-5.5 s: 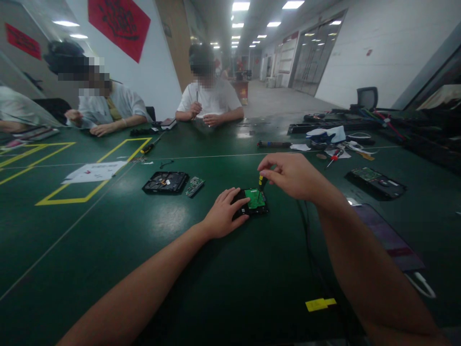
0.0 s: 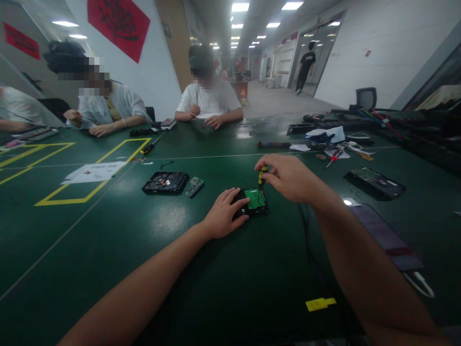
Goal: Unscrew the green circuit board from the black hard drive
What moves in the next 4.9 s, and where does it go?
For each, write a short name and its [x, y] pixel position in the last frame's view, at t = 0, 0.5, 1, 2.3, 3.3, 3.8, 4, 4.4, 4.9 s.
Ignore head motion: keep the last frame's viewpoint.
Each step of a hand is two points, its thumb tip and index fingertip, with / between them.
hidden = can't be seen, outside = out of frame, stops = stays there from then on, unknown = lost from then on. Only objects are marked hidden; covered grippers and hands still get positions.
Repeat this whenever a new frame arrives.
right hand: [266, 174]/[256, 172] [260, 174]/[260, 172] [261, 174]/[256, 172] [262, 175]/[256, 176] [260, 174]/[258, 173] [263, 171]/[262, 171] [257, 173]/[258, 175] [262, 174]/[257, 172] [262, 173]/[255, 171]

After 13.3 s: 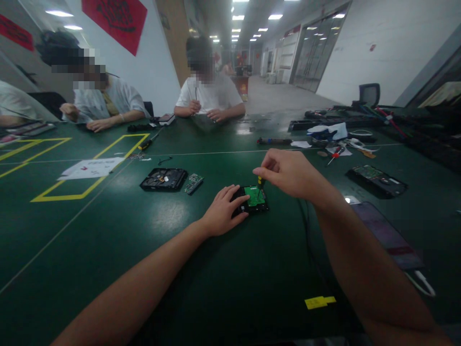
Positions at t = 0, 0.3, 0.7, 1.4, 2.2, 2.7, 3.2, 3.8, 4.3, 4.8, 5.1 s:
right hand: [257, 169]/[264, 172] [260, 171]/[259, 171] [262, 170]/[256, 170] [258, 171]/[260, 173] [261, 169]/[258, 172] [259, 169]/[261, 171] [261, 168]/[259, 171] [261, 170]/[260, 170] [264, 170]/[259, 163] [261, 174]/[262, 164] [261, 179]/[263, 162]

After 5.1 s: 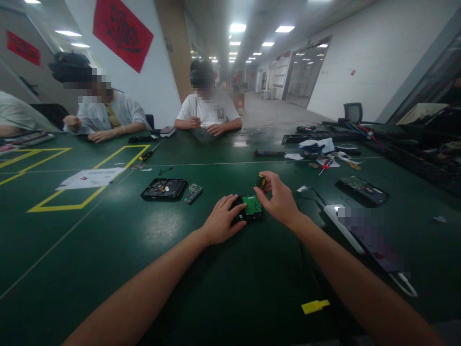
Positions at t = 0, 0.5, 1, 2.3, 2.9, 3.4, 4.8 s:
right hand: [257, 190]/[259, 174] [256, 195]/[260, 172] [257, 197]/[264, 175] [262, 197]/[269, 179] [261, 198]/[266, 177] stops

